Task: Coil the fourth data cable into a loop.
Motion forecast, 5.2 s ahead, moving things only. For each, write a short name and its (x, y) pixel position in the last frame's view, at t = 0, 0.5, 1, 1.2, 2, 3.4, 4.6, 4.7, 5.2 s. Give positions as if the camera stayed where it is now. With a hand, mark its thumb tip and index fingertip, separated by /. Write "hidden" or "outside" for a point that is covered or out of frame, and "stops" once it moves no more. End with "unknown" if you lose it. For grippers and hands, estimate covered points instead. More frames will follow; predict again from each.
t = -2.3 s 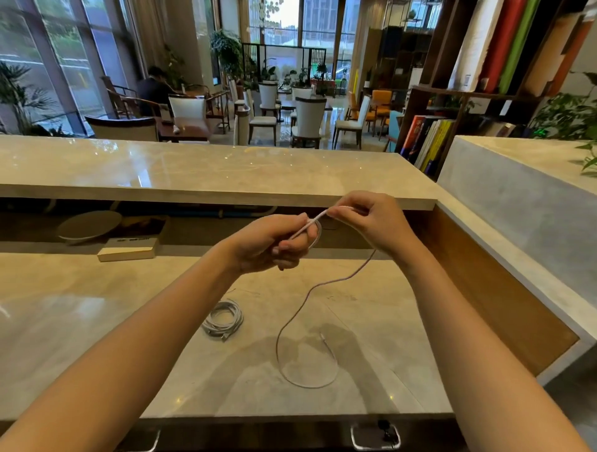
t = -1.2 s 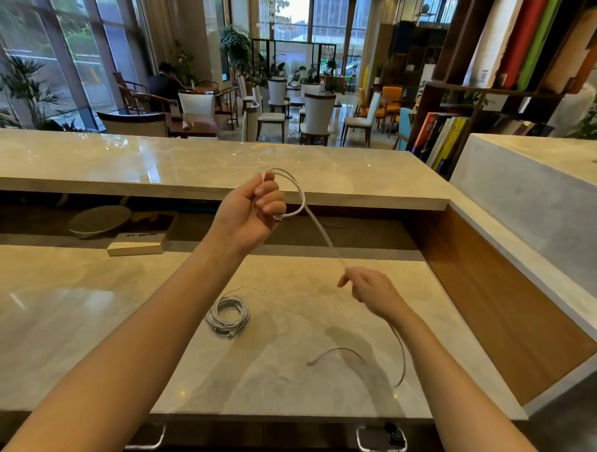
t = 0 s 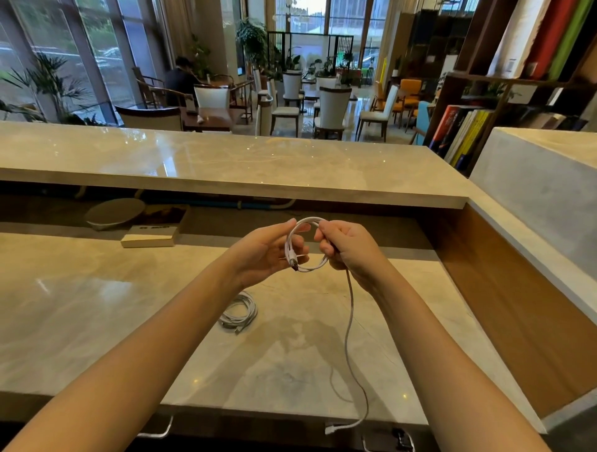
white data cable: (309, 245) (307, 248) (311, 248) (307, 245) (303, 247) (288, 230) (302, 258) (303, 258) (296, 254)
left hand: (299, 224)/(313, 232) (297, 233)/(311, 235) (296, 250)/(306, 246) (290, 238)/(303, 238) (290, 233)/(308, 237) (286, 226)/(294, 237) (292, 232)/(303, 247) (290, 233)/(302, 249) (279, 229)/(292, 242)
right hand: (322, 219)/(313, 240) (322, 225)/(313, 245) (329, 226)/(316, 246) (332, 229)/(314, 242) (322, 232)/(312, 248) (283, 255)/(285, 254) (304, 249)/(294, 246) (308, 246)/(298, 245) (297, 257)/(294, 258)

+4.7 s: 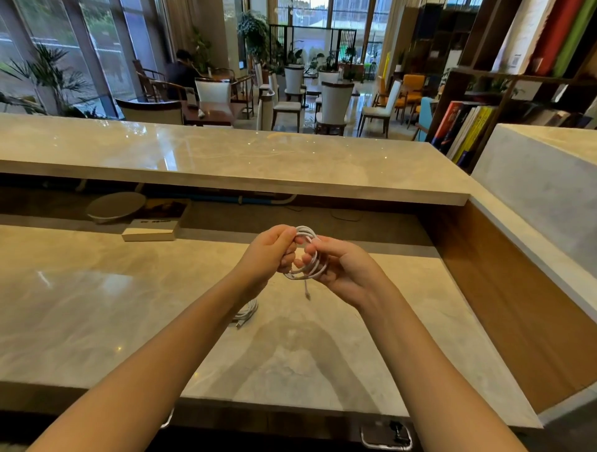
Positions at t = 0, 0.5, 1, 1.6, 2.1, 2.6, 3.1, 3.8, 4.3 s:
white data cable: (304, 253) (297, 249) (295, 253) (293, 268) (293, 259) (300, 259) (303, 272) (300, 269) (286, 264)
left hand: (292, 229)/(304, 244) (280, 224)/(293, 237) (276, 230)/(289, 244) (279, 247)/(286, 262) (278, 241)/(277, 249) (282, 237)/(293, 239) (291, 257)/(302, 255) (285, 254)/(302, 257) (279, 239)/(296, 252)
right hand: (309, 242)/(299, 240) (298, 252)/(296, 253) (297, 262)/(302, 262) (333, 243)/(320, 253) (307, 273)/(300, 278) (302, 267)/(299, 264) (309, 273)/(300, 270) (310, 260)/(306, 272) (293, 265)/(288, 258)

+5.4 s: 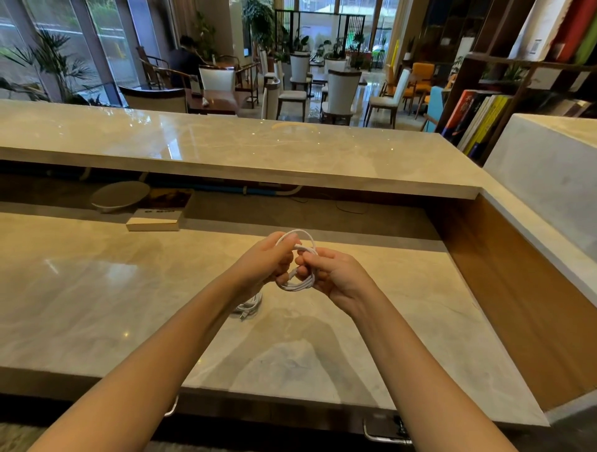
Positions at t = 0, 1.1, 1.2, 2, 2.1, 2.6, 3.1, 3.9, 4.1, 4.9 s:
white data cable: (298, 261) (298, 260) (295, 258) (287, 255) (289, 253) (283, 256) (261, 264) (247, 283) (245, 291) (242, 296)
left hand: (297, 231)/(304, 247) (287, 243)/(298, 231) (283, 241)/(294, 227) (267, 231)/(279, 223) (271, 232)/(283, 223) (264, 246)/(275, 234) (246, 260)/(254, 246) (233, 278)/(238, 272) (231, 283)/(240, 279) (238, 296)/(224, 288)
right hand: (301, 257)/(293, 256) (304, 250)/(295, 250) (302, 249)/(292, 247) (319, 268)/(307, 272) (315, 270)/(311, 276) (291, 268)/(292, 256) (272, 270)/(263, 262) (259, 289)/(255, 282) (258, 289)/(256, 287) (255, 293)/(254, 297)

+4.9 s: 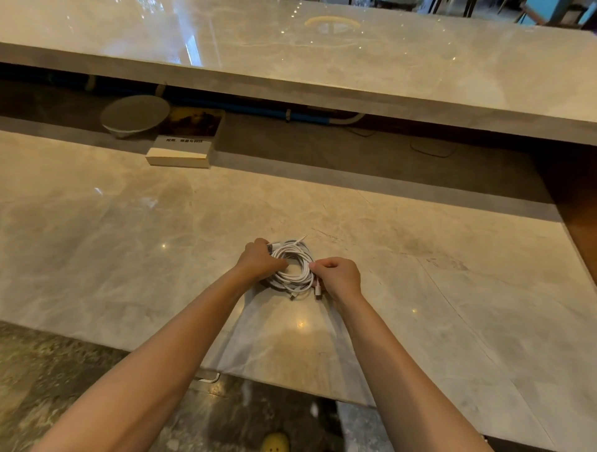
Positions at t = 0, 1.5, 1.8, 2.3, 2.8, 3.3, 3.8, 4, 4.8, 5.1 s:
white data cable: (293, 264) (294, 248) (300, 242) (298, 251) (299, 255) (300, 259) (293, 257) (292, 262) (293, 269) (292, 271)
left hand: (288, 264)/(269, 250) (282, 223)/(290, 242) (292, 220)/(292, 234) (289, 225)/(296, 230) (292, 227)/(302, 235) (294, 229)/(304, 238) (284, 229)/(295, 233) (281, 234)/(292, 240) (284, 256)/(254, 233) (286, 262)/(269, 230)
right hand: (310, 263)/(310, 270) (311, 244)/(310, 244) (306, 247)/(302, 243) (306, 253)/(297, 251) (303, 262)/(288, 255) (299, 265)/(287, 256) (297, 257)/(289, 260) (306, 259)/(304, 256) (308, 269)/(311, 260) (309, 269)/(309, 254)

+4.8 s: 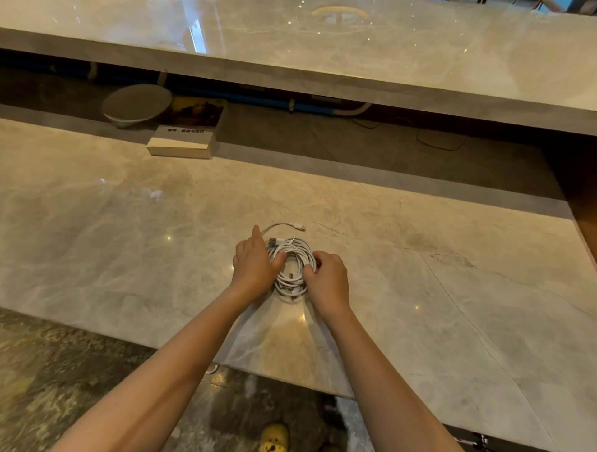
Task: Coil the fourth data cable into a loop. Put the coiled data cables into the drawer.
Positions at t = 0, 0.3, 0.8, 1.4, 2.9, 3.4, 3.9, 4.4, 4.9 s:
white data cable: (293, 263) (291, 265) (289, 267) (337, 278) (424, 390) (431, 406) outside outside outside
bunch of coiled white cables: (291, 272) (290, 269) (289, 272) (337, 279) (432, 397) (436, 411) outside outside outside
wooden drawer with metal handle: (471, 439) (471, 439) (471, 439) hidden hidden outside outside outside outside
left hand: (284, 249)/(254, 225) (286, 255)/(269, 223) (282, 255)/(278, 239) (339, 250)/(334, 242) (424, 361)/(416, 362) (434, 379)/(425, 364) (430, 449)/(428, 427) outside/(404, 438) outside
right hand: (308, 263)/(311, 254) (308, 263)/(309, 247) (304, 264)/(310, 240) (351, 271)/(345, 256) unknown

